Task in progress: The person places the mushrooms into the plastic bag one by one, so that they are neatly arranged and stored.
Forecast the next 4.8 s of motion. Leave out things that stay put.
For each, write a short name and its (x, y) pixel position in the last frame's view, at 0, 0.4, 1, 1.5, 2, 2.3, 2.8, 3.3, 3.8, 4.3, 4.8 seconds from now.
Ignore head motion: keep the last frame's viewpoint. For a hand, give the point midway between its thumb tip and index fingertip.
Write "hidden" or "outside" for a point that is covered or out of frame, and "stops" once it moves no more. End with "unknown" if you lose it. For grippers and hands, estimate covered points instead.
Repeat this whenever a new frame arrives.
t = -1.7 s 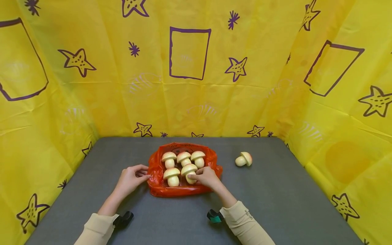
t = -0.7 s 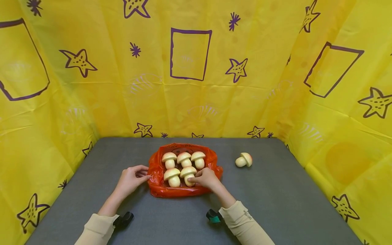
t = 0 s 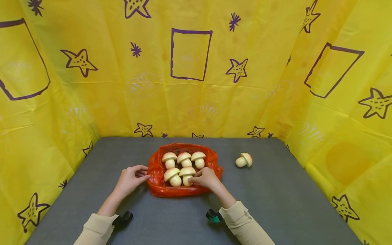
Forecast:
right hand: (189, 183) (195, 172) (213, 158) (228, 158) (236, 162) (238, 164) (241, 167) (246, 166) stops

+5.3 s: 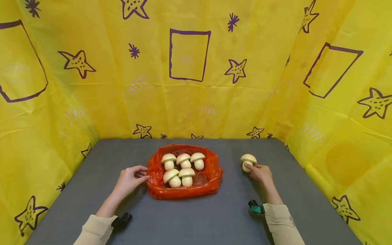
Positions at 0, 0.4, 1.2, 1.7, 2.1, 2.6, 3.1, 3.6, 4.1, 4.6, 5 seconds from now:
cream toy mushroom with reddish cap: (248, 162) (244, 162) (231, 156) (219, 156) (210, 157) (199, 162) (198, 165) (203, 168) (204, 171) (203, 173) (203, 174)
right hand: (247, 168) (242, 167) (230, 162) (217, 162) (207, 163) (197, 170) (196, 173) (201, 176) (202, 179) stops

